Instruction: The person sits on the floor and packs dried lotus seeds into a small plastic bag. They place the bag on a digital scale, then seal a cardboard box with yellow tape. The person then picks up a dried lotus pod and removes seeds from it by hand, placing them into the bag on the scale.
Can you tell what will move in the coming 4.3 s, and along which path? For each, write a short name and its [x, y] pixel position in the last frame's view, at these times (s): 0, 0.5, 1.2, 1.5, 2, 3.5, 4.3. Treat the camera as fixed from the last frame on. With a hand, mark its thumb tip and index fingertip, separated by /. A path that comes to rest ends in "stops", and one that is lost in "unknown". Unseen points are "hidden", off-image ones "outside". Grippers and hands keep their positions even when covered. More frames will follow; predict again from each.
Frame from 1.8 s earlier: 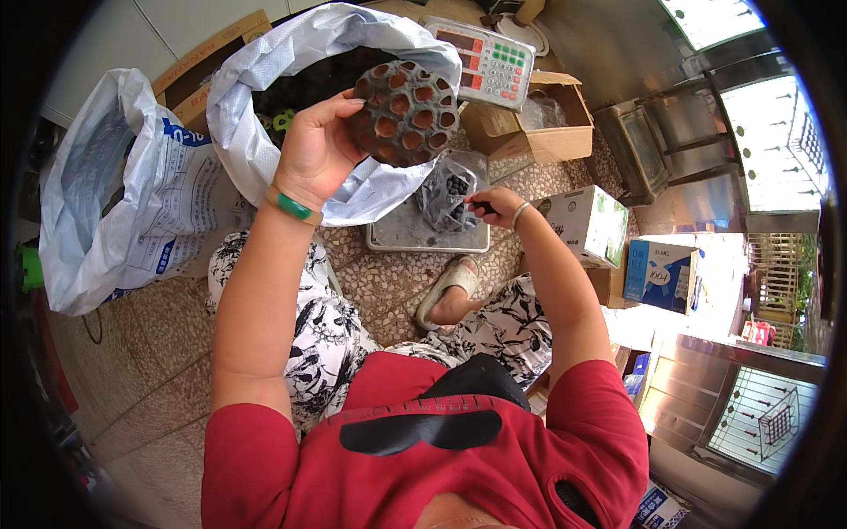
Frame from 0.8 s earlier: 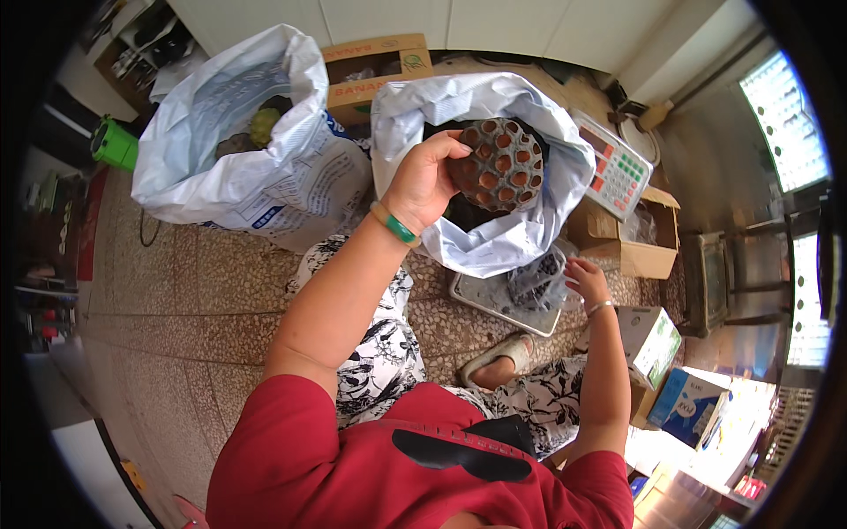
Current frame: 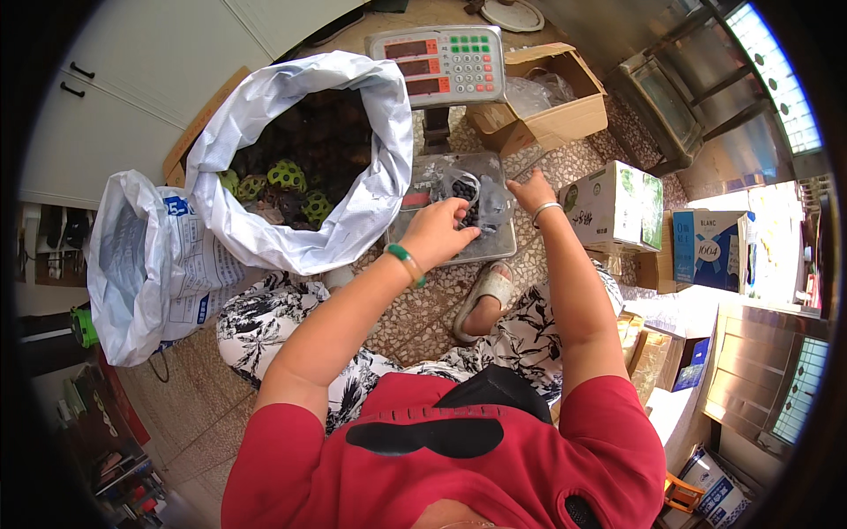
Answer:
small clear plastic bag of lotus seeds: [470, 201] [471, 202] [459, 197] [479, 205] [475, 202] [461, 275] [395, 395]
blue 1664 cardboard box: [711, 249] [711, 249] [711, 249] [711, 249] [711, 249] [756, 192] [466, 225]
left hand: [475, 233]/[462, 207] [473, 232]/[469, 219] [454, 186]/[456, 186] [442, 174]/[450, 178] [425, 171]/[426, 173] [433, 262]/[432, 249] [305, 438]/[315, 361]
right hand: [509, 183]/[534, 173] [514, 193]/[513, 193] [477, 182]/[480, 172] [433, 199]/[440, 178] [425, 198]/[424, 191] [782, 254]/[783, 245] [516, 258]/[514, 237]

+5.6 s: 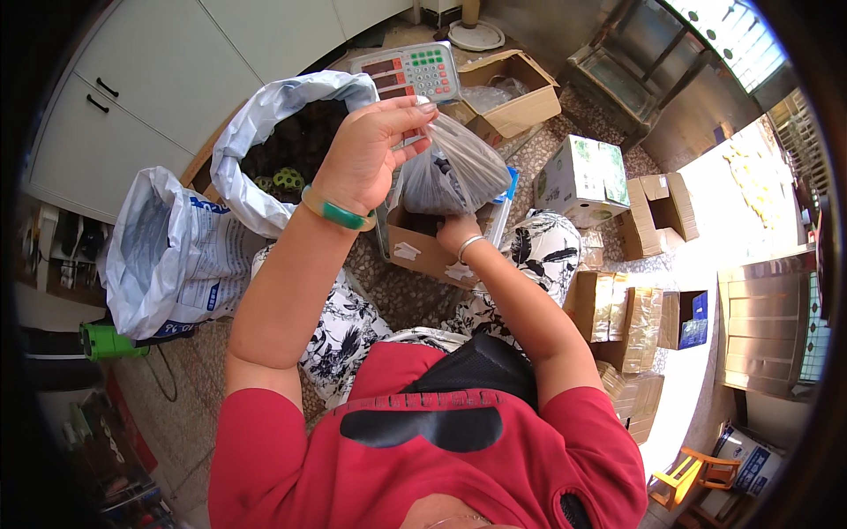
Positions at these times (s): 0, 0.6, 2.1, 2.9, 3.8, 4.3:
small clear plastic bag of lotus seeds: [454, 169] [407, 182] [501, 136] [475, 172] hidden hidden
blue 1664 cardboard box: [446, 225] [461, 198] [483, 203] [480, 189] [489, 185] [478, 175]
left hand: [419, 107]/[430, 102] [364, 128]/[379, 123] [441, 67]/[446, 67] [498, 132]/[497, 131] [493, 214]/[487, 214] [483, 233]/[488, 223]
right hand: [437, 224]/[443, 208] [470, 171]/[480, 144] [492, 153]/[502, 122] [548, 156]/[552, 142] [544, 151]/[567, 139] [545, 158]/[548, 134]

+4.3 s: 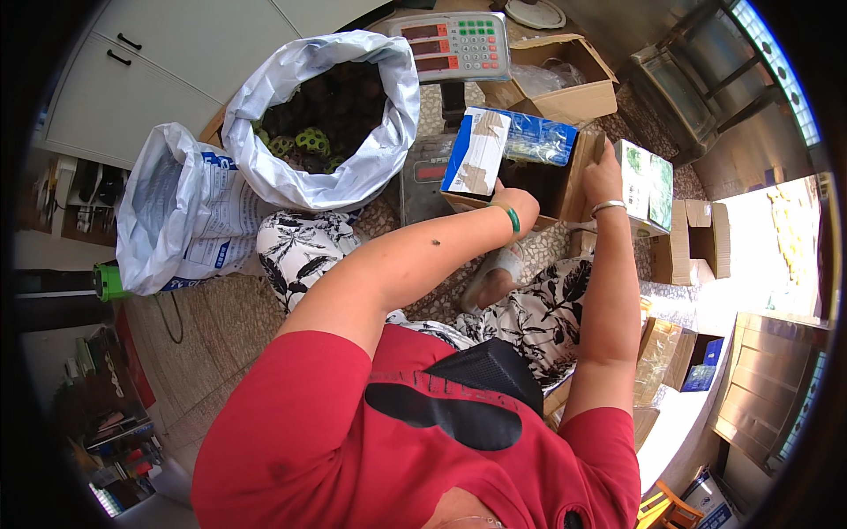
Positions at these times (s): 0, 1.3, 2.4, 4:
blue 1664 cardboard box: [519, 165] [478, 180] [480, 171] [480, 180]
left hand: [513, 229]/[521, 219] [462, 192]/[444, 157] [422, 168]/[413, 141] [426, 161]/[425, 151]
right hand: [594, 161]/[602, 136] [499, 166]/[504, 166] [490, 163]/[489, 137] [543, 159]/[542, 152]

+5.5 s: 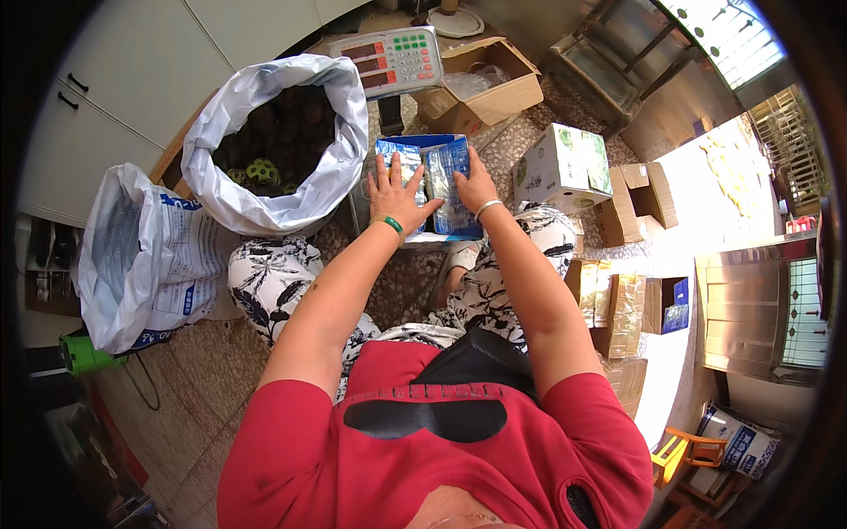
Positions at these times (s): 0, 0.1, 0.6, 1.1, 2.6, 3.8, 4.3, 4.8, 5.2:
yellow tape roll: hidden hidden hidden hidden [509, 229] [415, 294] [390, 268] [374, 237] [368, 214]
small dark metal snips: hidden hidden hidden hidden [541, 254] [455, 263] [451, 254] [465, 217] [455, 186]
left hand: [440, 201]/[421, 165] [441, 202]/[420, 164] [445, 197]/[425, 162] [430, 199]/[411, 163] [496, 270]/[500, 232] [421, 310]/[415, 291] [410, 288]/[395, 268] [401, 241]/[371, 231] [403, 194]/[394, 183]
right hand: [456, 173]/[470, 146] [456, 171]/[467, 148] [505, 140]/[500, 134] [447, 152]/[406, 132] [527, 266]/[529, 241] [450, 270]/[458, 261] [437, 265]/[437, 270] [440, 227]/[446, 230] [441, 195]/[454, 200]

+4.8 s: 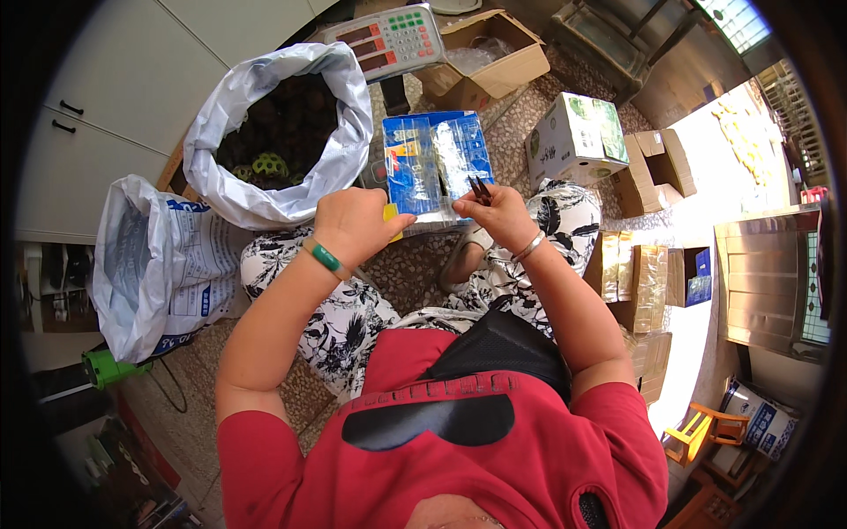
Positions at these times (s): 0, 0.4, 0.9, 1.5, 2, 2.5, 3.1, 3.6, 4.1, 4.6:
yellow tape roll: [388, 221] [379, 198] [371, 174] [393, 191] [396, 190] [374, 190] [374, 195] [370, 194] stops
small dark metal snips: [480, 193] [467, 163] [481, 147] [452, 162] [451, 167] [442, 164] [464, 194] [429, 239] [423, 228] [422, 209]
left hand: [415, 222]/[383, 215] [414, 174]/[404, 164] [429, 172]/[418, 165] [432, 180]/[399, 167] [423, 193]/[395, 172] [414, 185]/[386, 164] [413, 183]/[388, 175] [405, 178]/[381, 173] [397, 172]/[380, 171] [399, 172]/[383, 171]
right hand: [455, 205]/[462, 207] [454, 172]/[468, 177] [458, 157]/[463, 169] [442, 168]/[432, 169] [443, 172]/[433, 174] [431, 164]/[421, 165] [449, 164]/[441, 178] [421, 219]/[414, 244] [419, 199]/[403, 216] [417, 187]/[406, 206]

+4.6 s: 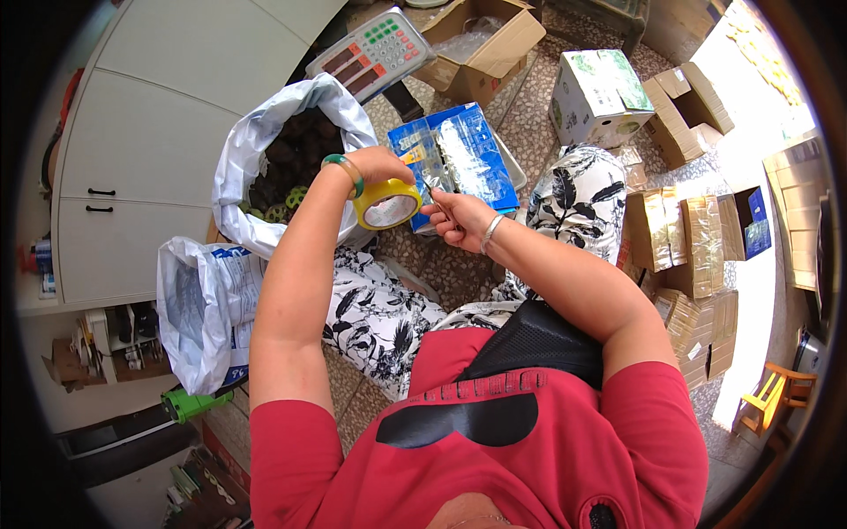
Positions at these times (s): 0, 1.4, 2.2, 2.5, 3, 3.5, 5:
yellow tape roll: [388, 205] [400, 214] [392, 221] [396, 224] [491, 192] [615, 258] hidden
small dark metal snips: [443, 210] [453, 166] [441, 188] [448, 182] [540, 173] hidden hidden
left hand: [411, 180]/[400, 181] [406, 225]/[396, 186] [411, 248]/[390, 205] [413, 255]/[388, 212] [491, 234]/[459, 176] [413, 239]/[398, 209] [443, 190]/[405, 183]
right hand: [434, 189]/[428, 210] [433, 185]/[433, 170] [429, 200]/[430, 187] [437, 198]/[446, 189] [513, 195]/[509, 193] [605, 275]/[613, 269] [466, 169]/[481, 121]

